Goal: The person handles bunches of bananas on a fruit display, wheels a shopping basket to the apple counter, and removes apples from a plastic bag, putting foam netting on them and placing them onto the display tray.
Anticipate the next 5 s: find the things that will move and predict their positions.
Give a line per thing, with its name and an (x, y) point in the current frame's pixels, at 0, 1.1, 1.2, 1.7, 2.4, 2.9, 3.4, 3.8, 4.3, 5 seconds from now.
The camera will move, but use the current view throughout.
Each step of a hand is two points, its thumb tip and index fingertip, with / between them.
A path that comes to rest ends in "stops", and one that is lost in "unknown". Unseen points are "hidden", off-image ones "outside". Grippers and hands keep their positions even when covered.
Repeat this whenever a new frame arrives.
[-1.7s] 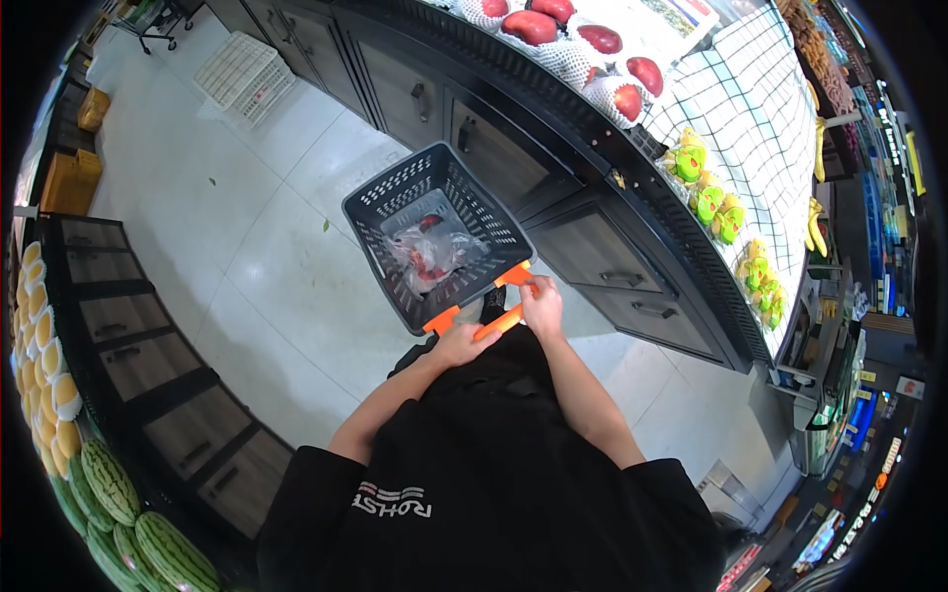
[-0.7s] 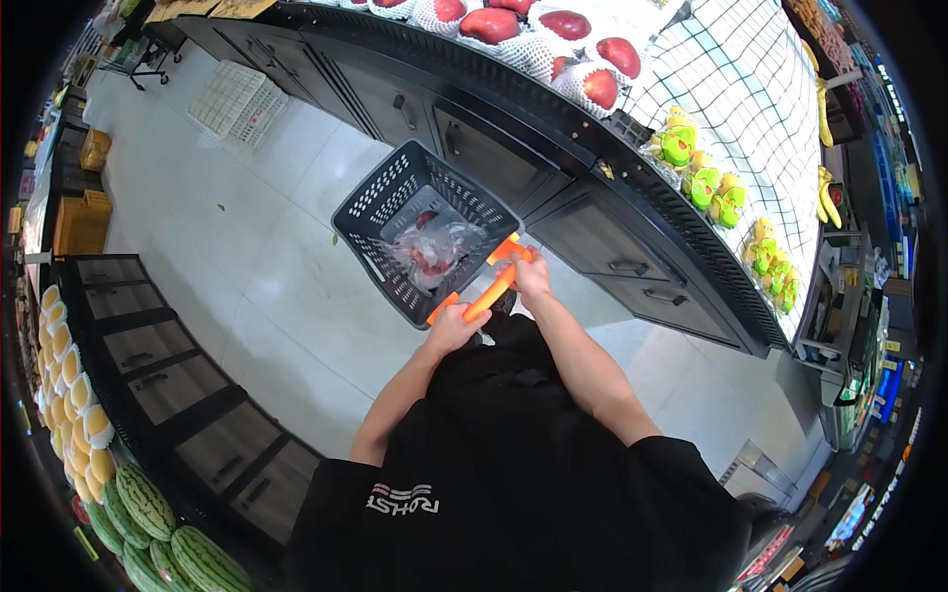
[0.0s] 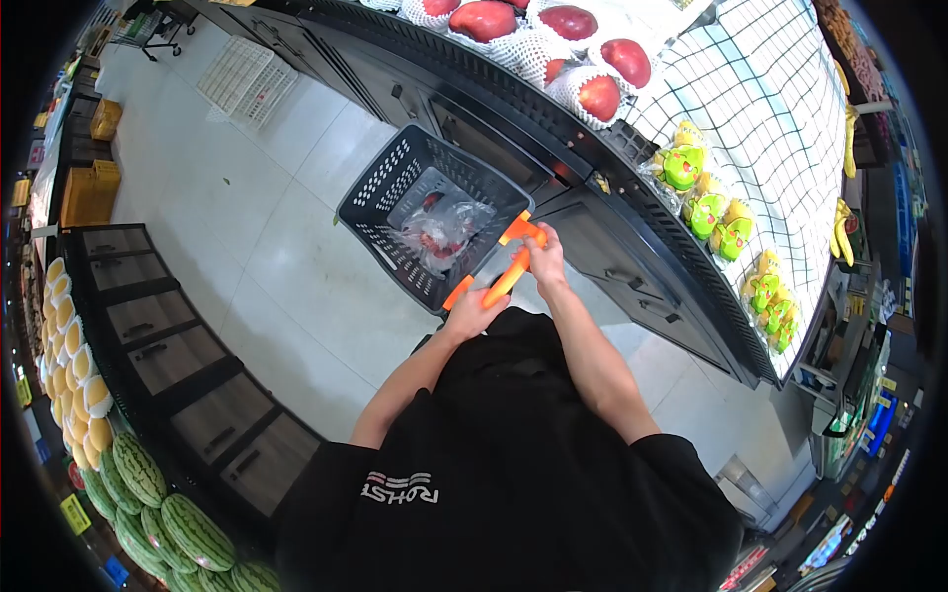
left hand: (508, 299)/(495, 300) (310, 303)/(317, 308) (289, 315)/(293, 320) (304, 300)/(311, 303) (309, 258)/(314, 262) (314, 229)/(317, 235) (328, 208)/(327, 211) (387, 228)/(390, 214) (401, 230)/(397, 230) (394, 227)/(388, 228)
right hand: (525, 235)/(537, 223) (496, 278)/(513, 279) (489, 288)/(500, 292) (490, 290)/(498, 296) (490, 290)/(491, 295) (493, 293)/(499, 301) (434, 259)/(454, 257) (421, 257)/(422, 259) (435, 259)/(445, 260) (442, 263)/(442, 265)

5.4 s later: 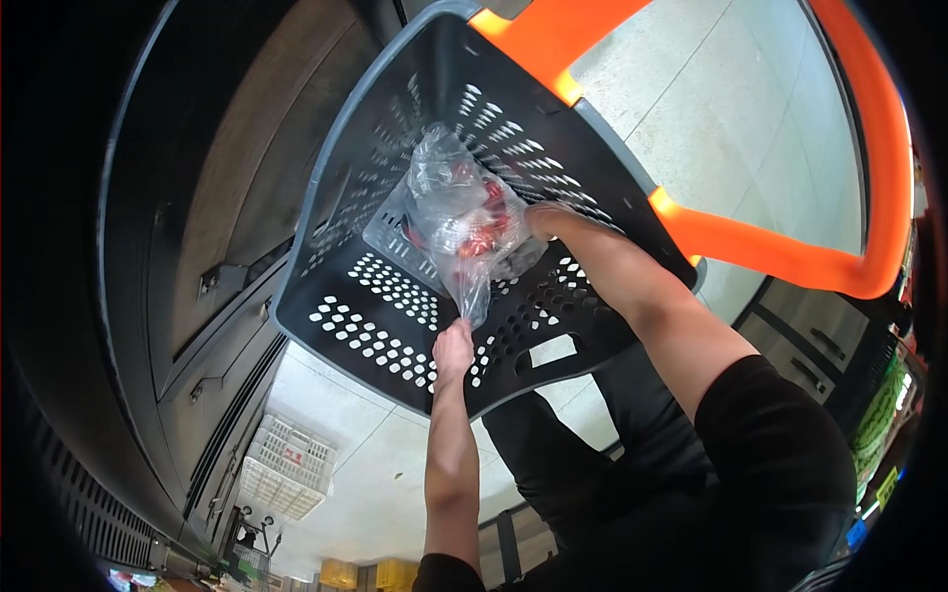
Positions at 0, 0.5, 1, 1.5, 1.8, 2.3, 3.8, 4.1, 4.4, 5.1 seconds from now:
clear plastic bag of apples: (467, 219) (459, 256) outside hidden hidden hidden hidden hidden hidden hidden
red apple in white foam net: hidden (446, 250) (436, 579) hidden hidden hidden hidden hidden hidden hidden
left hand: (465, 319)/(465, 331) (415, 333)/(431, 351) outside unknown
right hand: (544, 233)/(540, 230) (523, 241)/(531, 235) (682, 563)/(673, 564) unknown

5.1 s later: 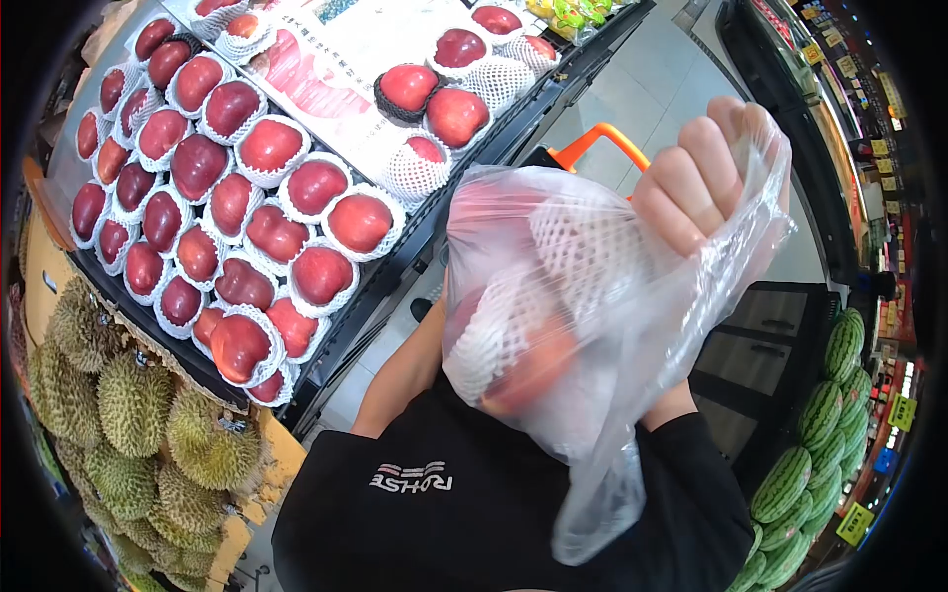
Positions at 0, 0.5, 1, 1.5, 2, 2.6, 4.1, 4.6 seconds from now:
clear plastic bag of apples: (563, 303) (514, 320) (472, 330) (444, 287) (405, 261) (460, 132) (383, 20) (348, 20)
red apple in white foam net: (511, 348) (482, 397) (485, 405) (478, 352) (468, 316) (523, 162) outside outside
left hand: (493, 218)/(528, 235) (457, 219)/(497, 228) (415, 219)/(458, 221) (387, 219)/(434, 215) (341, 243)/(388, 232) (386, 175)/(422, 170) (325, 42)/(349, 54) (310, 41)/(331, 55)
right hand: (768, 127)/(758, 144) (770, 229)/(733, 232) (672, 272)/(632, 249) (630, 36)/outside (549, 12)/outside outside outside outside

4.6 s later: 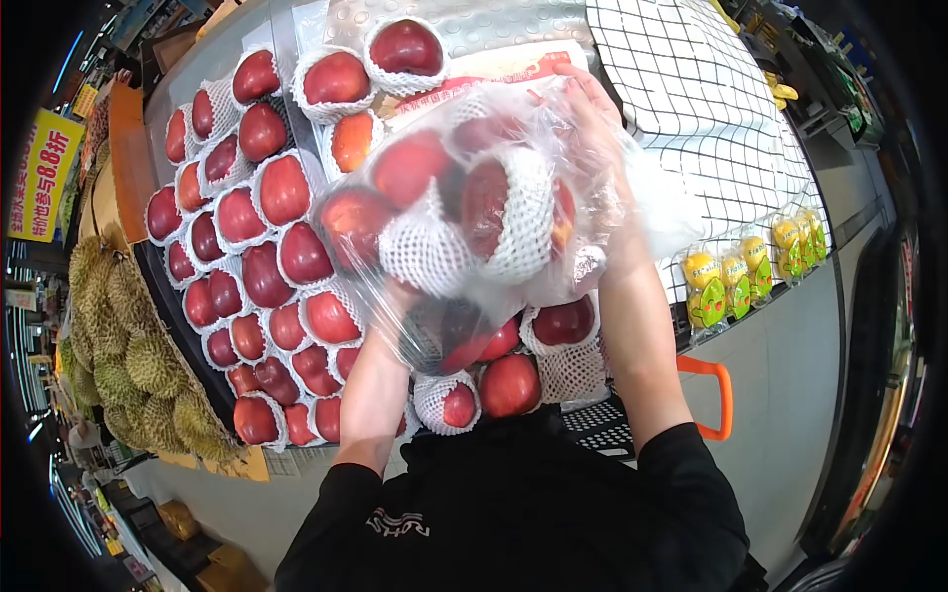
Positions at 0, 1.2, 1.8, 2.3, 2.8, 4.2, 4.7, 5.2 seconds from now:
clear plastic bag of apples: (467, 219) (452, 225) (460, 222) (461, 215) (480, 214) (479, 213) (483, 212) (474, 240)
red apple in white foam net: (512, 210) (530, 227) (524, 239) (525, 243) (525, 243) (584, 233) (664, 275) (498, 413)
left hand: (418, 214)/(447, 218) (383, 216)/(405, 219) (374, 254)/(338, 247) (415, 265)/(345, 246) (533, 286)/(500, 226) (501, 264)/(486, 229) (497, 264)/(495, 239) (475, 464)/(476, 352)
right hand: (565, 79)/(551, 70) (568, 110)/(551, 102) (562, 193)/(541, 163) (569, 233)/(578, 199) (561, 233)/(546, 217) (585, 260)/(615, 187) (683, 309)/(688, 265) (514, 439)/(531, 350)

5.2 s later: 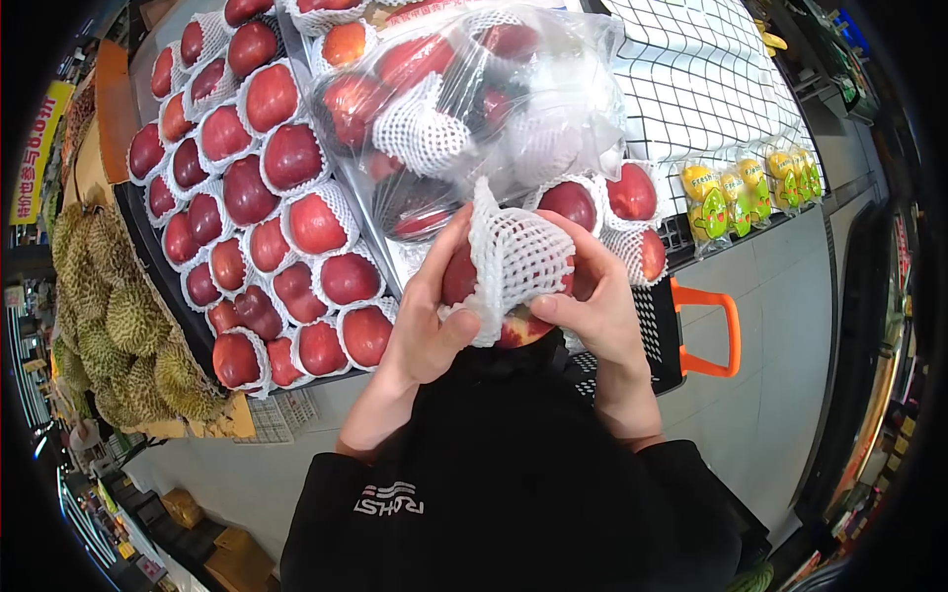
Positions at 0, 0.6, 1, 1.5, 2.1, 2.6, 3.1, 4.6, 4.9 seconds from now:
red apple in white foam net: (508, 274) (381, 377) (354, 391) (329, 407) (332, 412) (324, 400) (327, 406) (323, 425) (333, 413)
left hand: (486, 323)/(477, 214) (347, 400)/(387, 324) (362, 454)/(349, 326) (327, 445)/(335, 351) (322, 445)/(340, 358) (304, 429)/(332, 341) (321, 436)/(330, 347) (280, 413)/(299, 349) (318, 440)/(323, 351)
right hand: (529, 304)/(539, 209) (388, 362)/(385, 297) (360, 364)/(342, 345) (339, 398)/(323, 373) (341, 398)/(339, 380) (324, 369)/(330, 363) (334, 432)/(328, 394) (357, 468)/(333, 402) (362, 457)/(342, 382)

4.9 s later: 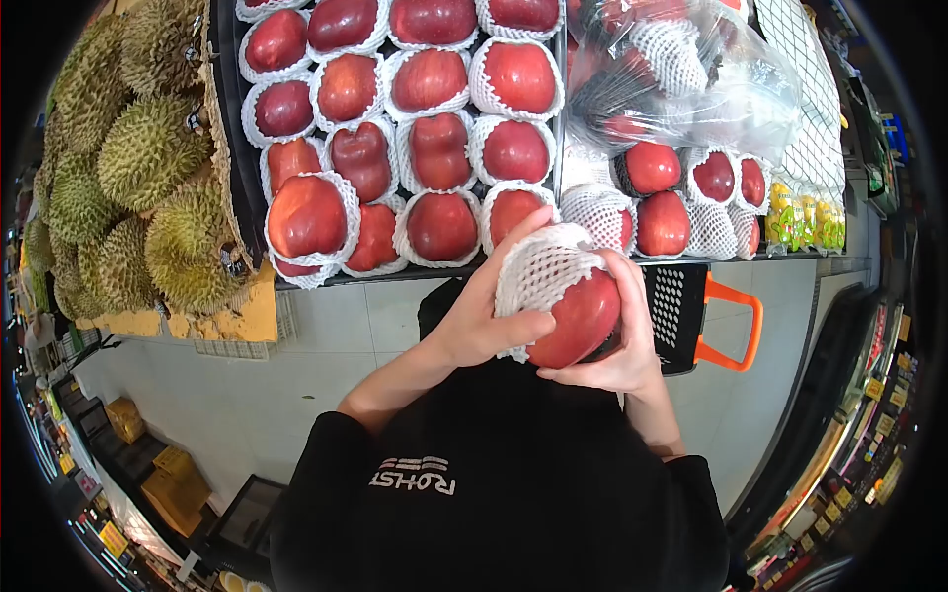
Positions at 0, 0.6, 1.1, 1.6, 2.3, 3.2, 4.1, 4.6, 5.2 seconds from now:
red apple in white foam net: (557, 296) (569, 295) (540, 305) (597, 327) (661, 319) (665, 321) (420, 304) (396, 297) (385, 253)
left hand: (551, 330)/(546, 212) (549, 377)/(542, 236) (505, 299)/(541, 246) (580, 320)/(581, 254) (649, 325)/(646, 312) (674, 361)/(693, 333) (424, 363)/(399, 245) (394, 360)/(386, 239) (378, 291)/(364, 208)
right hand: (544, 369)/(604, 250) (570, 373)/(631, 240) (542, 371)/(595, 265) (573, 380)/(634, 282) (629, 356)/(684, 283) (637, 350)/(690, 285) (461, 281)/(452, 259) (437, 269)/(441, 265) (398, 274)/(408, 211)

